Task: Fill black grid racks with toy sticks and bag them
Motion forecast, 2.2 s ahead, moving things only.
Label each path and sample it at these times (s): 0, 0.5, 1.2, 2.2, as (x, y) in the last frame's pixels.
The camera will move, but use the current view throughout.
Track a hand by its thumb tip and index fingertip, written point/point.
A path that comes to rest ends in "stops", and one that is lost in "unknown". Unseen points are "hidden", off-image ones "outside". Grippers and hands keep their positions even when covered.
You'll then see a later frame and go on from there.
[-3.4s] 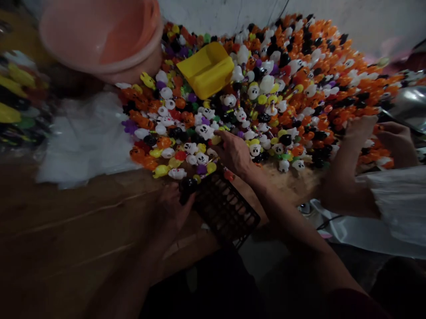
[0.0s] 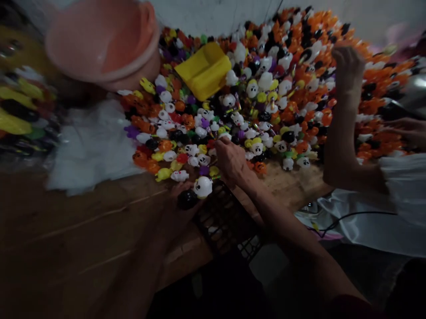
white ghost toy stick with green trim: (225, 138) (231, 129) hidden (216, 175)
right hand: (217, 151)/(212, 152) (220, 139)/(219, 142) (222, 122)/(220, 123) (211, 185)/(209, 186)

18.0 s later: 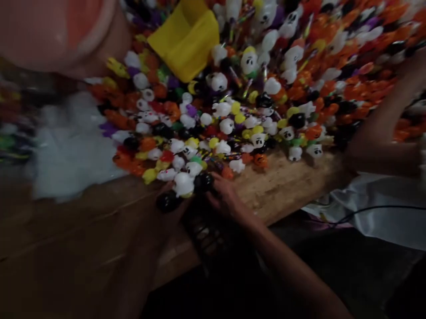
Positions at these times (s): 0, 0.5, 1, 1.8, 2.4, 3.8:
black grid rack: (208, 235) (207, 234) (212, 228) (210, 226) (212, 230) (205, 232)
black round-headed toy stick: hidden (159, 199) (166, 205) (158, 201) (169, 208) hidden
white ghost toy stick with yellow trim: hidden (179, 186) (181, 194) (175, 190) (182, 195) hidden
black skull toy stick: (203, 183) (203, 177) (203, 173) (207, 171) (205, 175) (194, 179)

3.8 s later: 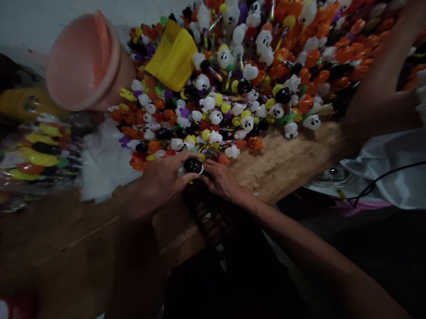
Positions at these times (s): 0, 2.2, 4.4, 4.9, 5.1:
black grid rack: (210, 214) (216, 201) (209, 216) (204, 215) (205, 217)
white ghost toy stick with yellow trim: hidden (182, 165) (190, 166) (190, 171) (192, 171)
white ghost toy stick with green trim: hidden (186, 148) (193, 155) stops
black skull toy stick: (193, 166) (197, 156) (207, 161) (211, 166) (211, 165)
white ghost toy stick with yellow hat: hidden (225, 154) (222, 157) (229, 164) (235, 167)
left hand: (197, 174)/(200, 159) (190, 177)/(188, 179) (193, 184)/(188, 182) (193, 184)/(187, 182) unknown
right hand: (198, 175)/(197, 177) (226, 143)/(220, 143) (210, 172)/(214, 171) (211, 175)/(215, 172) (216, 176)/(220, 172)

